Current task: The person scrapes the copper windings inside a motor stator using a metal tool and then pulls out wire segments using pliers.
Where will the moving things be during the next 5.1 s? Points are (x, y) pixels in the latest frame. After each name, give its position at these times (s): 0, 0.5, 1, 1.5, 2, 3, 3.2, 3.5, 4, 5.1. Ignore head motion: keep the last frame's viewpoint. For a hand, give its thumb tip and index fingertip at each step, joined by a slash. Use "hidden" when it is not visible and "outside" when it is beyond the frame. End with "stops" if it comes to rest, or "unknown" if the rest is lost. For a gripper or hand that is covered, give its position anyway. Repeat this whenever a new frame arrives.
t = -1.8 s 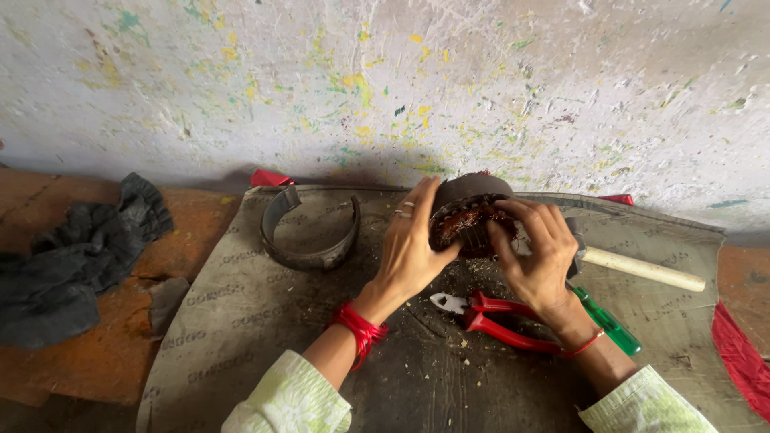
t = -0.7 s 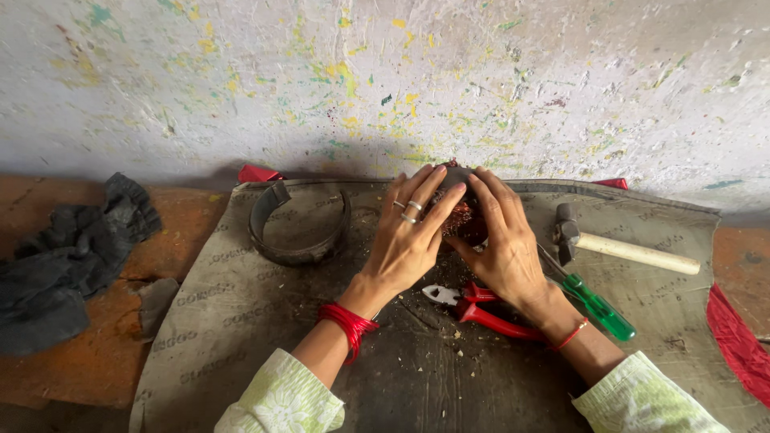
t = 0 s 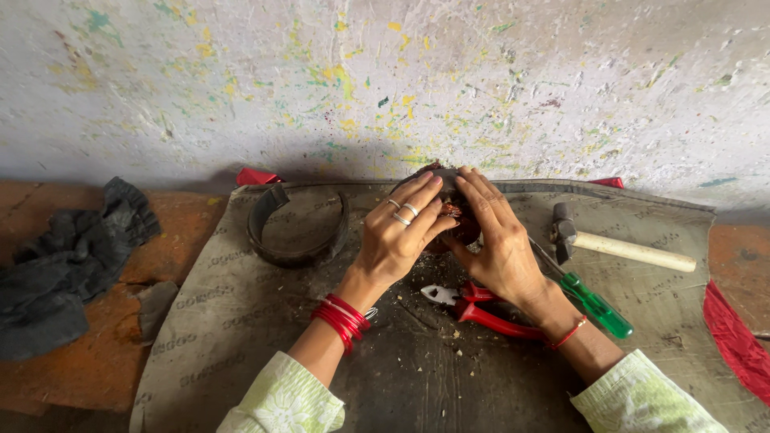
left hand: (448, 219)/(435, 202) (442, 207)/(434, 202) (443, 208)/(434, 198) (447, 222)/(456, 187) (449, 221)/(449, 197) (447, 222)/(437, 196) stops
right hand: (451, 242)/(459, 177) (443, 220)/(459, 176) (443, 241)/(470, 175) (453, 225)/(469, 177) (465, 227)/(473, 178) (458, 222)/(469, 180) (447, 236)/(470, 183) (450, 222)/(470, 177) (462, 221)/(468, 206) (473, 234)/(484, 219)

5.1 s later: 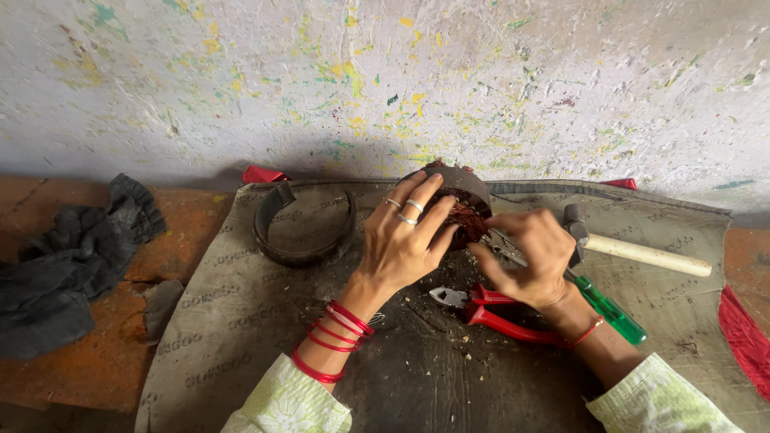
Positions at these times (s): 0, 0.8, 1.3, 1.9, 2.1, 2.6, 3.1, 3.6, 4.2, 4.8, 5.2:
dark motor stator with copper windings: (450, 207) (435, 208) (432, 207) (435, 207) (436, 208) (437, 209) (438, 207) (439, 207) (438, 209) (441, 207) (446, 209)
left hand: (451, 225)/(447, 201) (461, 228)/(463, 220) (458, 219)/(456, 211) (449, 225)/(456, 214) (454, 231)/(462, 218) (452, 224)/(454, 207) (457, 225)/(458, 211) (445, 221)/(457, 211) (451, 217)/(450, 213) (441, 206)/(445, 193) (453, 225)/(456, 188)
right hand: (481, 237)/(492, 222) (474, 232)/(479, 223) (476, 232)/(469, 228) (454, 244)/(476, 217) (452, 246)/(476, 212) (467, 236)/(473, 219) (483, 220)/(479, 209) (465, 234)/(475, 209) (478, 219)/(480, 208) (490, 215)/(487, 206) (464, 228)/(470, 213)

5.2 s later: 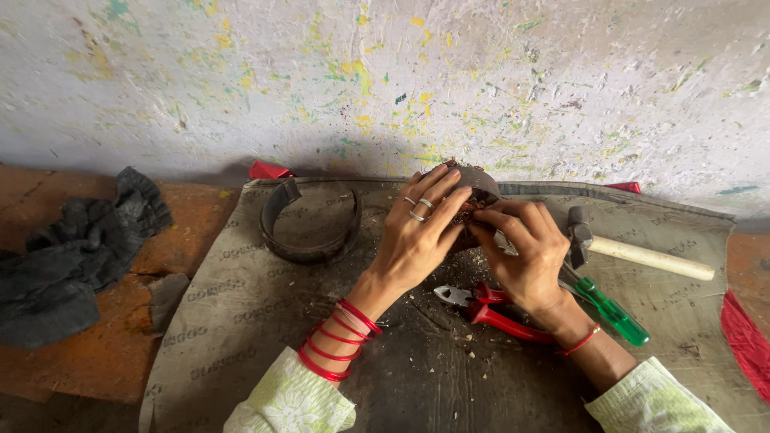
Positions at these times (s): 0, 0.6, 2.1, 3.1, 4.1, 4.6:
dark motor stator with copper windings: (456, 207) (452, 202) (472, 194) (474, 192) (463, 205) (458, 206)
left hand: (462, 224)/(467, 187) (441, 205)/(437, 185) (464, 204)/(454, 170) (463, 181)/(452, 154) (455, 197)/(452, 173) (451, 195)/(449, 171)
right hand: (474, 227)/(480, 212) (491, 223)/(511, 191) (492, 223)/(510, 164) (484, 226)/(511, 166) (469, 227)/(488, 187) (497, 217)/(495, 196)

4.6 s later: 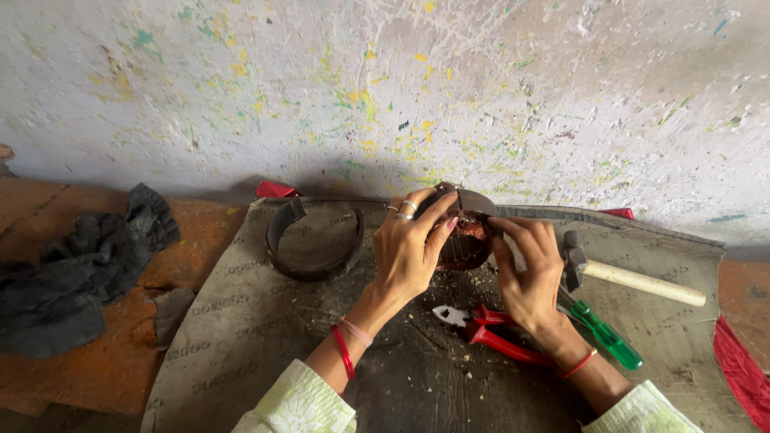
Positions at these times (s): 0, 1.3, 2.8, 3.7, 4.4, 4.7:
right hand: (496, 240)/(494, 219) (471, 240)/(484, 229) (475, 237)/(486, 226) (478, 238)/(487, 226) (472, 239)/(469, 221) (488, 235)/(490, 222)

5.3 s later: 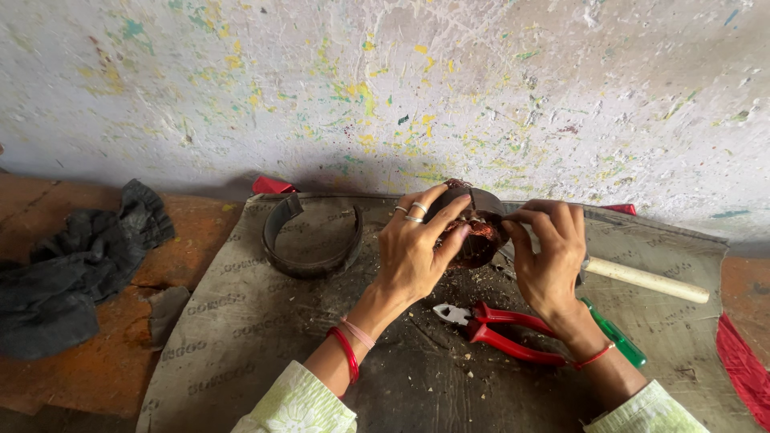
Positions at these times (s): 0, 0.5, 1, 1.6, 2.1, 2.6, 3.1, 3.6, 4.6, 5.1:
left hand: (466, 226)/(465, 198) (476, 239)/(465, 199) (464, 228)/(468, 199) (470, 228)/(473, 201) (466, 225)/(468, 201) (469, 225)/(472, 203) (455, 221)/(458, 196) (437, 211)/(439, 188) (434, 205)/(433, 183) (440, 209)/(437, 186)
right hand: (510, 221)/(515, 215) (505, 227)/(509, 219) (502, 233)/(510, 228) (503, 208)/(508, 210) (507, 220)/(514, 222) (586, 189)/(584, 190) (564, 228)/(550, 215) (494, 246)/(497, 234) (486, 257)/(484, 250) (470, 253)/(503, 249)

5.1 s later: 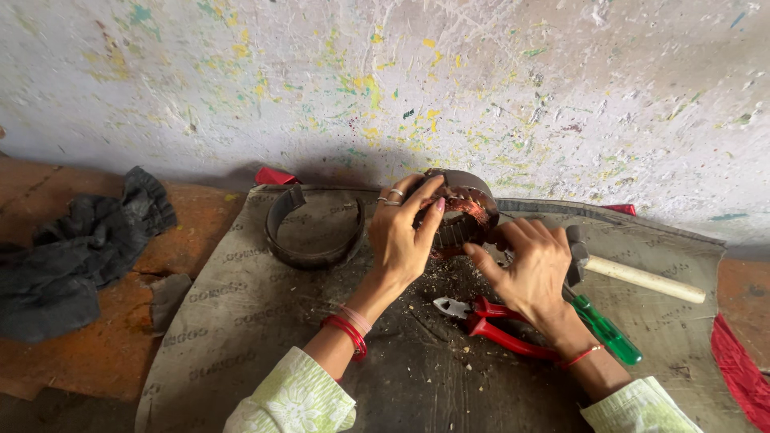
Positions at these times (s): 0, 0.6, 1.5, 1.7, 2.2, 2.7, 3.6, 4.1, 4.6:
left hand: (439, 202)/(437, 179) (453, 212)/(451, 186) (455, 215)/(453, 189) (455, 215)/(454, 189) (465, 224)/(455, 187) (460, 219)/(454, 188) (467, 224)/(448, 182) (459, 211)/(444, 178) (456, 214)/(446, 179)
right hand: (469, 247)/(501, 243) (479, 245)/(497, 259) (480, 240)/(504, 225) (483, 240)/(504, 231) (485, 242)/(500, 241) (486, 237)/(502, 219) (485, 235)/(527, 188) (465, 222)/(500, 182) (464, 220)/(499, 183)

